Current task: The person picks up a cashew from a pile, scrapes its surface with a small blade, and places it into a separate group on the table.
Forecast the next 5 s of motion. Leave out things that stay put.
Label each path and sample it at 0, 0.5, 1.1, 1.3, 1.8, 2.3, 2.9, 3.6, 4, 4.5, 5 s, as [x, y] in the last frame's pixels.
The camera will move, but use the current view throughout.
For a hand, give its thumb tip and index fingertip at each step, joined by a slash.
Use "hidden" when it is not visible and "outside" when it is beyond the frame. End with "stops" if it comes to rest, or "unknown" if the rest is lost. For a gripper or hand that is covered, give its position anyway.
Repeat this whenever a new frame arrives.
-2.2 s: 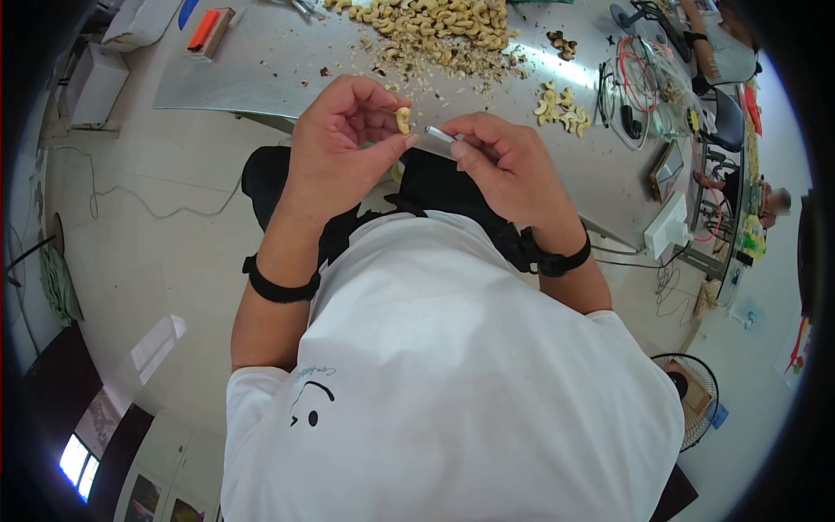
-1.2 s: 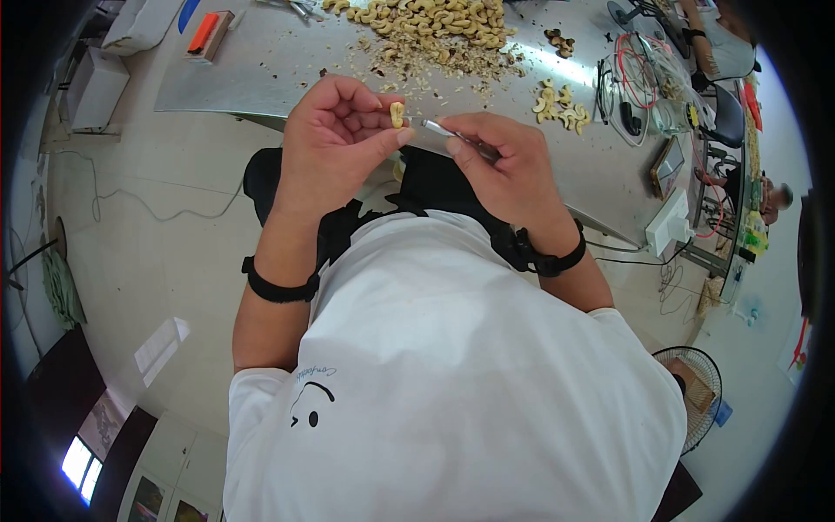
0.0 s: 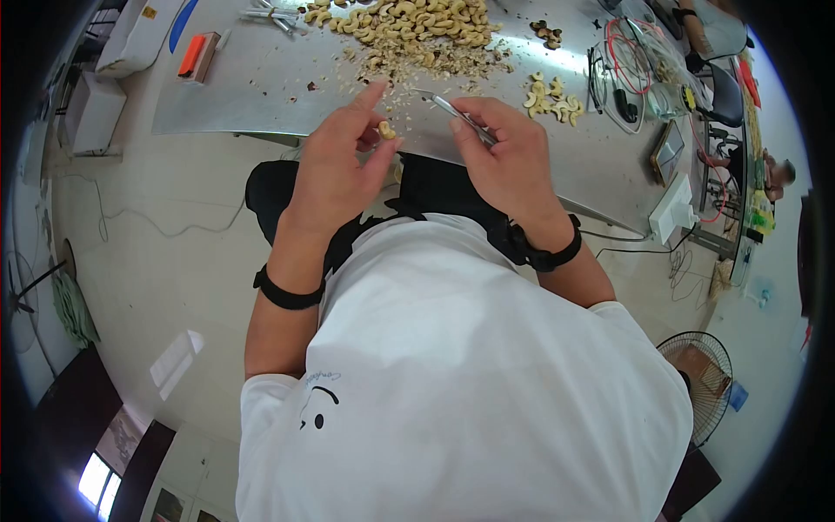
small metal craft knife: [457, 114] [443, 102] [450, 93] [448, 98] outside [488, 12] [456, 14] [485, 77] [462, 81] [433, 106] [439, 105]
pale cashew nut: [386, 129] [410, 128] [413, 119] [407, 121] outside hidden hidden hidden hidden hidden hidden
pale cashew nut: hidden hidden hidden hidden hidden hidden hidden [427, 94] [407, 102] [388, 102] [401, 104]
left hand: [394, 143]/[387, 83] [411, 137]/[415, 110] [413, 141]/[407, 106] [405, 148]/[393, 119] outside [404, 456]/[452, 417] [356, 155]/[402, 130] [422, 111]/[416, 85] [409, 122]/[397, 106] [389, 118]/[377, 103] [406, 117]/[390, 104]
right hand: [460, 123]/[457, 106] [426, 127]/[421, 105] [434, 110]/[422, 97] [422, 118]/[418, 107] outside [471, 33]/[476, 24] [450, 30]/[459, 22] [438, 100]/[442, 91] [422, 107]/[422, 95] [440, 117]/[437, 107] [445, 112]/[445, 111]

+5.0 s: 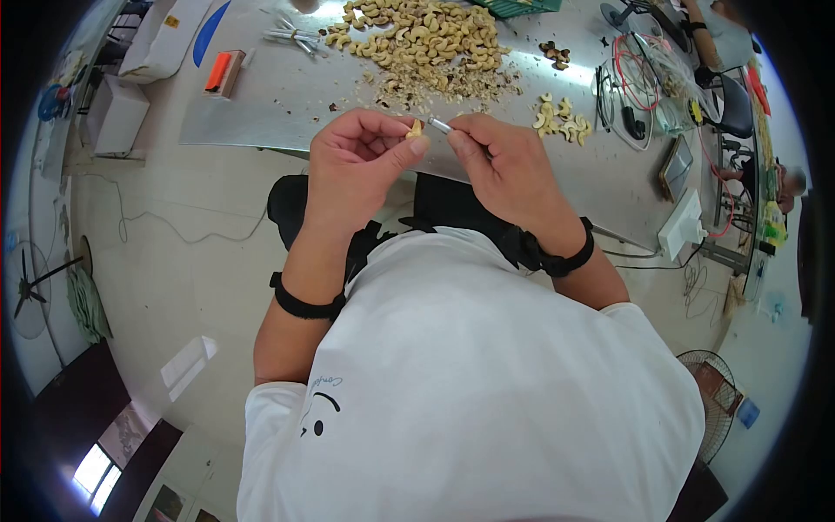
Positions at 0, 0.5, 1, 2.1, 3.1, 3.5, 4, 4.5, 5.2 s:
small metal craft knife: [449, 130] [448, 137] [452, 145] [438, 149] [435, 151] [436, 153] [429, 153] stops
pale cashew nut: [415, 129] [414, 132] [416, 140] [394, 136] [400, 134] [398, 141] stops
left hand: [419, 142]/[405, 129] [420, 144]/[407, 132] [418, 153]/[406, 138] [395, 155]/[380, 136] [401, 153]/[391, 124] [402, 153]/[394, 132] [394, 156]/[389, 138] [389, 154]/[387, 134] [376, 154]/[385, 139]
right hand: [454, 137]/[455, 135] [458, 147]/[460, 149] [463, 153]/[460, 152] [447, 156]/[447, 161] [442, 160]/[438, 161] [444, 162]/[440, 160] [440, 161]/[440, 157] [438, 165]/[438, 164] [435, 163]/[436, 164]

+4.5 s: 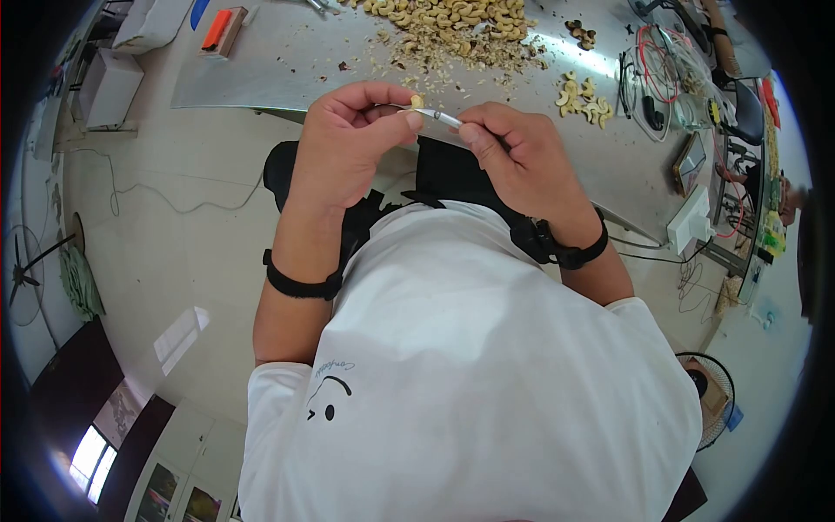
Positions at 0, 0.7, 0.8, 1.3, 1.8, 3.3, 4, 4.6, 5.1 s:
small metal craft knife: [453, 123] [452, 121] [453, 120] [456, 118] [464, 110] [459, 123] [466, 105] [457, 115] [450, 119]
left hand: [410, 116]/[408, 95] [395, 115]/[406, 99] [397, 114]/[408, 98] [394, 109]/[413, 95] [399, 114]/[414, 99] [416, 130]/[413, 109] [412, 129]/[412, 111] stops

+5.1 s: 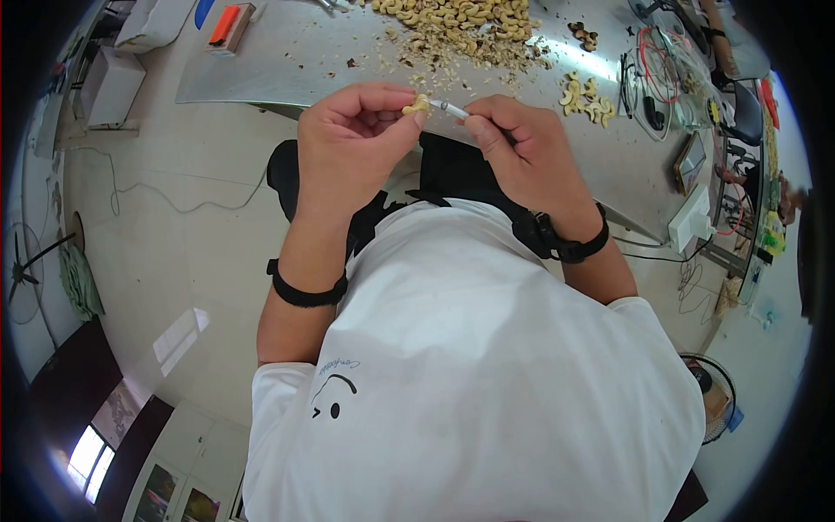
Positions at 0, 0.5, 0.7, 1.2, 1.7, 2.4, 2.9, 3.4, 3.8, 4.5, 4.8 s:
left hand: [418, 119]/[412, 99] [428, 133]/[409, 119] [425, 129]/[404, 119] [419, 126]/[400, 118] [418, 125]/[398, 115] [422, 122]/[394, 103] [435, 123]/[408, 88] [428, 128]/[411, 89] [429, 130]/[414, 93] [422, 129]/[410, 98] [416, 123]/[405, 95]
right hand: [468, 123]/[468, 126] [466, 124]/[468, 126] [465, 133]/[464, 133] [459, 128]/[461, 127] [459, 128]/[459, 125] [474, 111]/[474, 109] [466, 129]/[465, 132] [465, 129]/[460, 143] [463, 130]/[465, 133] [462, 128]/[466, 127] [463, 114]/[467, 110]

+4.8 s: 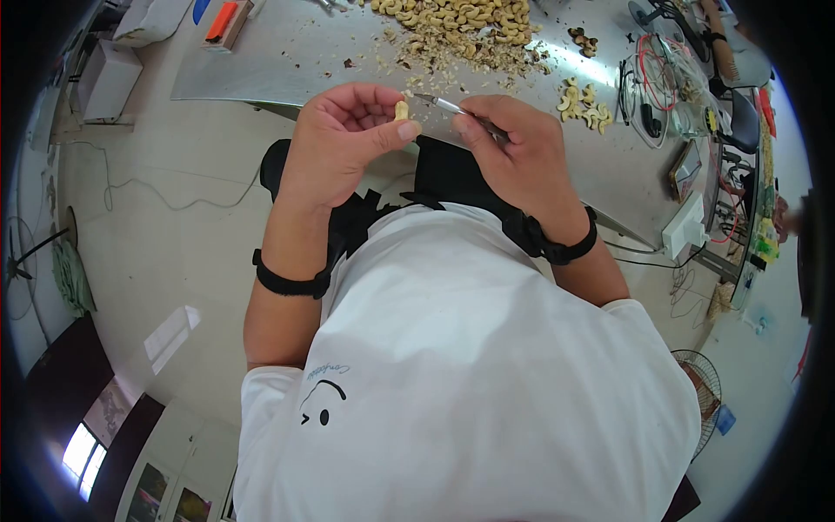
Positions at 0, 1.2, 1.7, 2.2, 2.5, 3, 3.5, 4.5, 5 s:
small metal craft knife: [453, 108] [463, 108] [463, 120] [453, 119] [455, 114] [447, 124] [448, 132] [443, 122] [448, 107]
pale cashew nut: [402, 111] [428, 94] [437, 106] [422, 112] [416, 113] [414, 115] [415, 113] [412, 105] [410, 114]
left hand: [413, 128]/[402, 98] [446, 111]/[426, 76] [448, 124]/[420, 99] [433, 127]/[399, 115] [430, 131]/[403, 115] [430, 132]/[398, 118] [424, 125]/[402, 117] [414, 126]/[407, 94] [412, 128]/[405, 101]
right hand: [460, 119]/[465, 115] [469, 119]/[469, 117] [473, 130]/[473, 136] [462, 129]/[464, 133] [465, 125]/[465, 130] [457, 133]/[460, 139] [460, 140]/[462, 145] [453, 132]/[455, 141] [456, 118]/[457, 122]

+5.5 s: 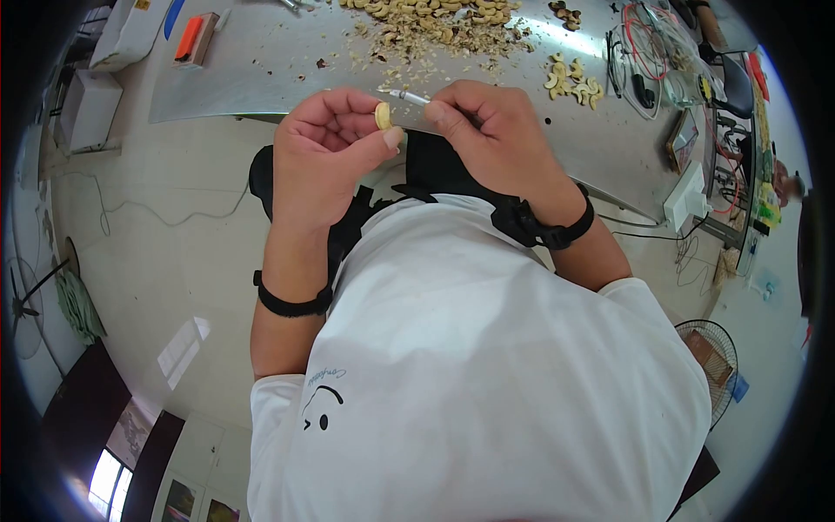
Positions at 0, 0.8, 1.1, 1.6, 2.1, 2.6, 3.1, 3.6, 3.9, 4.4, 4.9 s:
small metal craft knife: [420, 100] [418, 111] [420, 114] [423, 109] [428, 103] [426, 104] [422, 122] [428, 114] [422, 126] [435, 97] [470, 94]
pale cashew nut: [382, 116] [382, 104] [383, 105] [385, 111] [388, 116] [385, 112] [388, 112] [385, 117] [387, 116] [401, 103] [405, 52]
left hand: [387, 130]/[374, 101] [386, 122]/[364, 104] [388, 124]/[364, 104] [387, 131]/[368, 113] [390, 134]/[370, 119] [384, 131]/[369, 124] [386, 133]/[364, 134] [387, 135]/[359, 137] [388, 132]/[362, 137] [404, 118]/[382, 114] [412, 64]/[390, 56]
right hand: [431, 110]/[435, 114] [429, 119]/[433, 122] [430, 124]/[434, 127] [436, 121]/[438, 125] [439, 113]/[442, 117] [437, 117]/[441, 120] [434, 131]/[438, 133] [440, 125]/[442, 126] [435, 136]/[439, 138] [442, 109]/[449, 108] [477, 102]/[483, 105]

